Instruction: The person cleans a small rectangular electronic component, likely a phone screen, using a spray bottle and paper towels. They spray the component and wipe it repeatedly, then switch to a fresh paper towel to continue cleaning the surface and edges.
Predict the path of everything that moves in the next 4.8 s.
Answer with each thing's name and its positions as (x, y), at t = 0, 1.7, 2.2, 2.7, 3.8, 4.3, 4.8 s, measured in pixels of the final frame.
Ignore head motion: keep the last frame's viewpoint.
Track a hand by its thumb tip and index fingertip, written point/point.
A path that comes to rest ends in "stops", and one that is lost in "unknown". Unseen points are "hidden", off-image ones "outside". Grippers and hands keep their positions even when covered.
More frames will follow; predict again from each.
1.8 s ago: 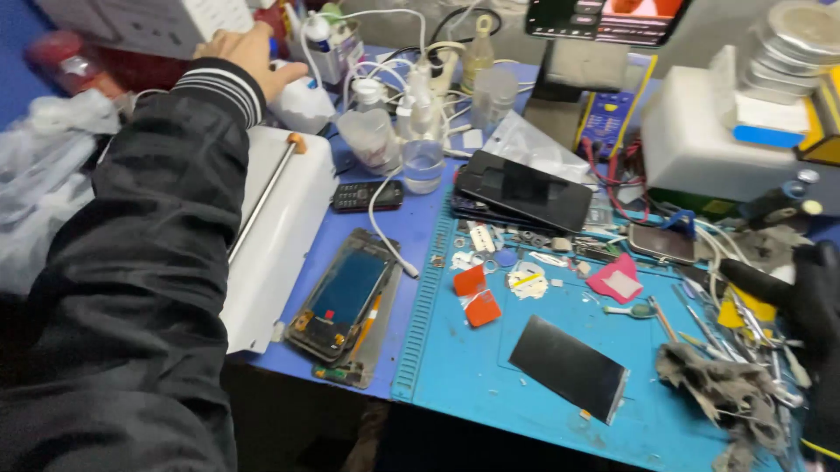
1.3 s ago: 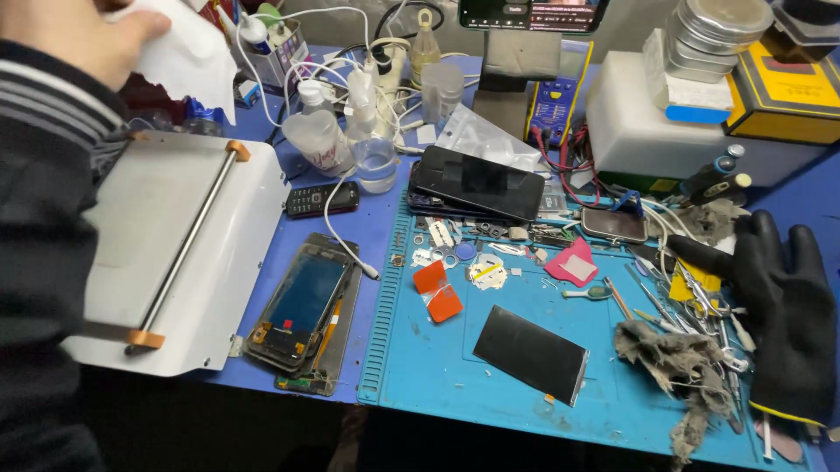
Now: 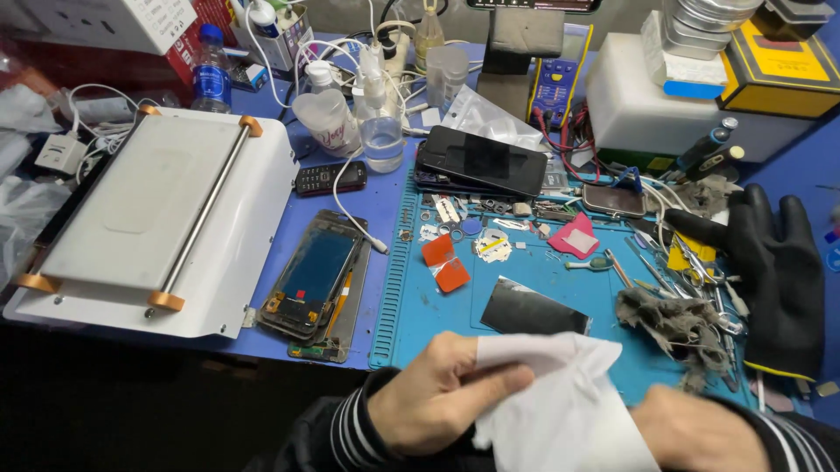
white paper towel roll: (610, 441) (199, 52) (231, 82) stops
white paper towel sheet: (541, 387) hidden hidden (475, 416) (451, 352) (344, 375) (290, 351)
clear spray bottle: (379, 126) (379, 126) (379, 126) (379, 126) (379, 126) (349, 132) (402, 181)
right hand: (646, 430)/(589, 404) (210, 38)/(195, 21) (164, 185)/(137, 161) (512, 434)/(461, 395) (498, 358)/(445, 336) (323, 106)/(334, 51) (358, 123)/(363, 139)

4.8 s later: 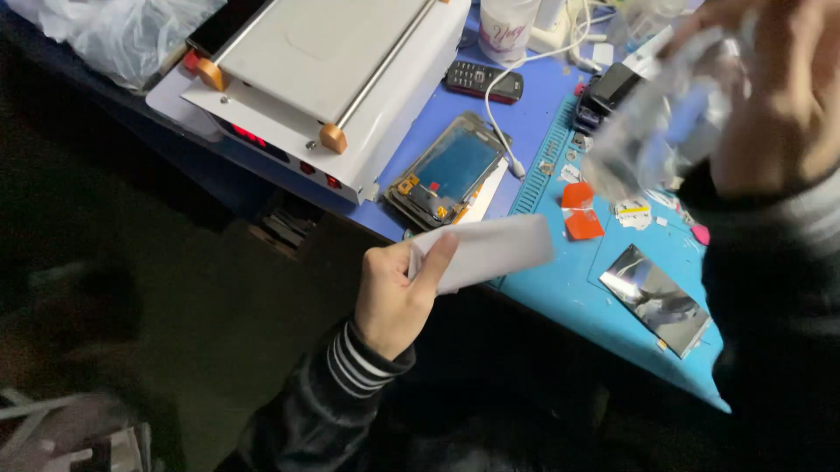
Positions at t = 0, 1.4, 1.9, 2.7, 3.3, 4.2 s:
white paper towel sheet: (483, 252) (531, 282) (687, 351) outside outside (761, 393)
clear spray bottle: (663, 125) (586, 63) (588, 79) stops
black rectangular phone screen panel: (655, 299) (655, 299) (655, 299) (655, 299) (675, 351) (659, 331)
left hand: (451, 241)/(424, 275) (501, 268)/(502, 264) (683, 330)/(684, 330) (736, 345)/(747, 317) (694, 360)/(728, 305) (758, 257)/(778, 239)
right hand: (755, 30)/(677, 58) outside (690, 368)/(668, 335) (816, 441)/outside outside (748, 368)/(740, 387)

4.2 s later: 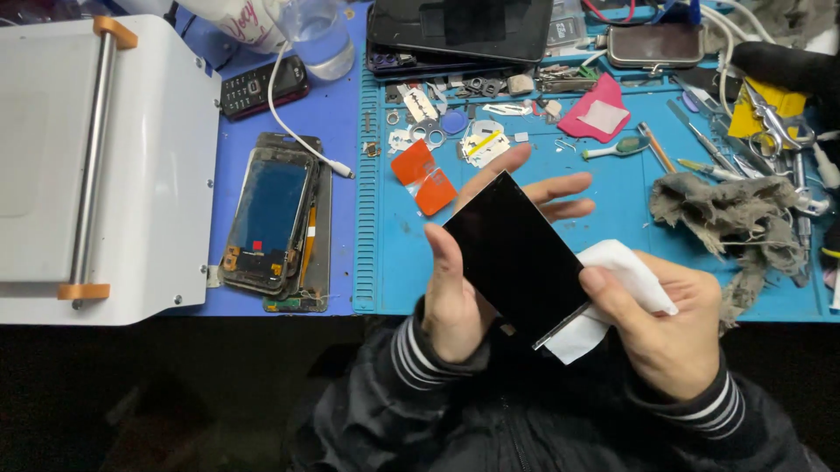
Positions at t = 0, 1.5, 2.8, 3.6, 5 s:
white paper towel sheet: (614, 291) (527, 241) (626, 237) (477, 232) (493, 198)
black rectangular phone screen panel: (516, 260) (482, 260) (462, 241) (436, 200) (451, 216)
left hand: (426, 230)/(518, 142) (425, 256)/(499, 185) (371, 205)/(467, 140) (396, 214)/(448, 188) (414, 217)/(479, 152)
right hand: (593, 271)/(596, 291) (556, 271)/(535, 276) (624, 239)/(600, 213) (481, 283)/(467, 230) (512, 259)/(476, 216)

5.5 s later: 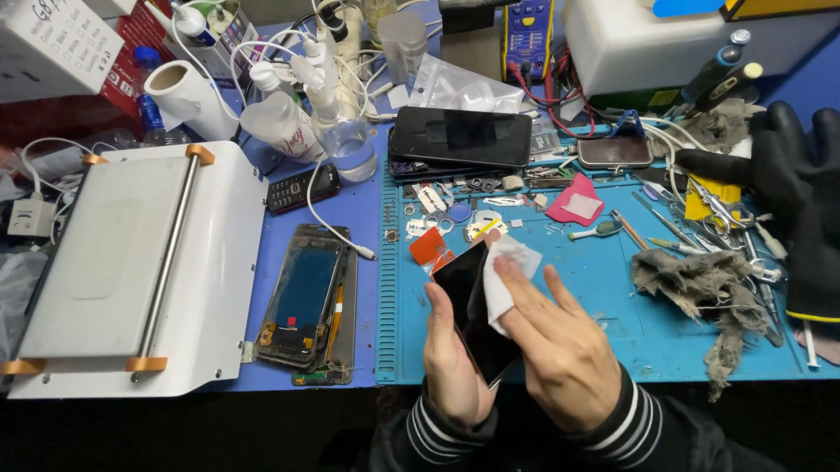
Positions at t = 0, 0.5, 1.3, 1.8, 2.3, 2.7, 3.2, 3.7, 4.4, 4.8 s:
white paper towel sheet: (507, 275) (505, 264) (506, 266) (505, 278) (490, 292) (497, 278) (513, 338) (470, 298) (465, 289) (465, 282)
black rectangular phone screen panel: (475, 309) (480, 315) (475, 322) (468, 311) (455, 301) (470, 331) (452, 307) (444, 300) (451, 322) (480, 366)
left hand: (437, 286)/(475, 247) (442, 289)/(482, 253) (432, 291)/(476, 246) (427, 293)/(480, 245) (432, 289)/(481, 260) (424, 290)/(482, 251) (392, 283)/(441, 231) (417, 287)/(457, 237) (430, 287)/(474, 245) (442, 292)/(473, 244)
right hand: (540, 317)/(500, 288) (536, 311)/(501, 287) (528, 322)/(495, 309) (537, 333)/(491, 298) (527, 331)/(487, 304) (522, 340)/(484, 310) (550, 398)/(523, 369) (500, 344)/(473, 328) (493, 328)/(453, 295) (491, 348)/(451, 306)

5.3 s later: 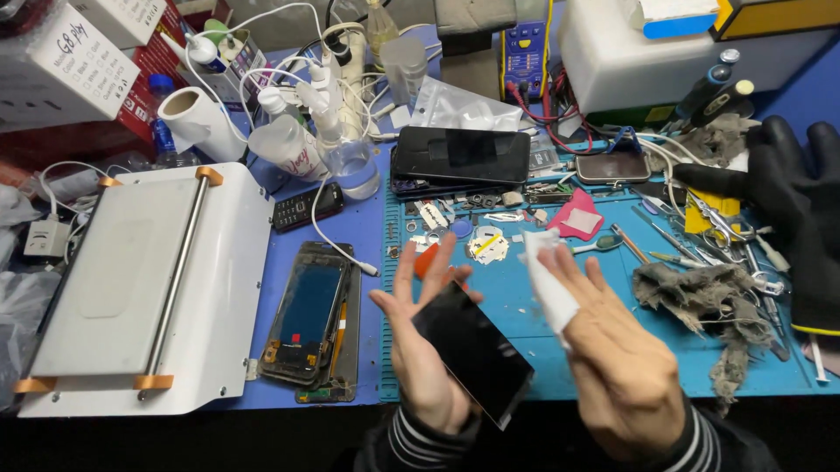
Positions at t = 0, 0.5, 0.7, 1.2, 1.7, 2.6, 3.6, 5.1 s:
white paper towel sheet: (550, 278) (525, 354) (530, 344) (485, 359) (442, 346) (433, 277) (443, 351) (450, 298)
black rectangular phone screen panel: (472, 351) (466, 321) (468, 311) (445, 305) (412, 290) (407, 297) (415, 287) (419, 313)
left hand: (369, 296)/(413, 243) (367, 272)/(430, 235) (384, 299)/(452, 234) (399, 282)/(420, 224) (368, 285)/(376, 227) (377, 291)/(397, 228) (364, 284)/(434, 227) (387, 308)/(424, 241)
right hand: (570, 336)/(542, 307) (535, 367)/(542, 375) (541, 342)/(525, 333) (507, 409)/(500, 384) (465, 393)/(443, 371) (438, 355)/(419, 328) (475, 396)/(448, 357) (458, 338)/(437, 300)

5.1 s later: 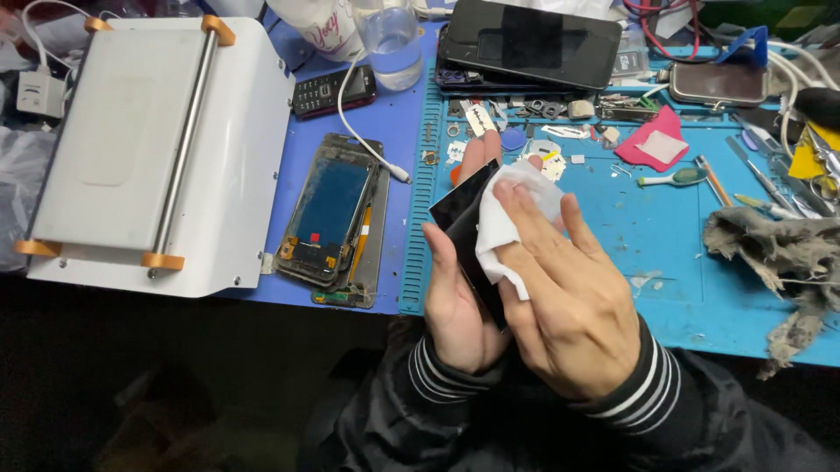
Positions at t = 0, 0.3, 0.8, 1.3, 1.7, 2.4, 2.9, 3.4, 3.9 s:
white paper towel sheet: (512, 220) (515, 194) (525, 202) (544, 176) (632, 190) (639, 207) (651, 221) (669, 253) (655, 234)
black rectangular phone screen panel: (470, 233) (474, 234) (476, 240) (481, 220) (489, 255) (544, 281) (550, 267) (559, 289) (542, 273)
left hand: (436, 222)/(486, 149) (439, 222)/(485, 149) (448, 242)/(481, 177) (461, 252)/(479, 203) (416, 225)/(471, 141) (516, 255)/(598, 198) (533, 261)/(605, 212) (527, 232)/(617, 237) (481, 206)/(575, 179)
right hand: (515, 268)/(494, 221) (513, 266)/(492, 210) (526, 263)/(505, 212) (537, 239)/(520, 203) (669, 207)/(620, 199) (610, 219)/(663, 157) (638, 211)/(635, 209) (629, 238)/(641, 234) (651, 219)/(659, 209)

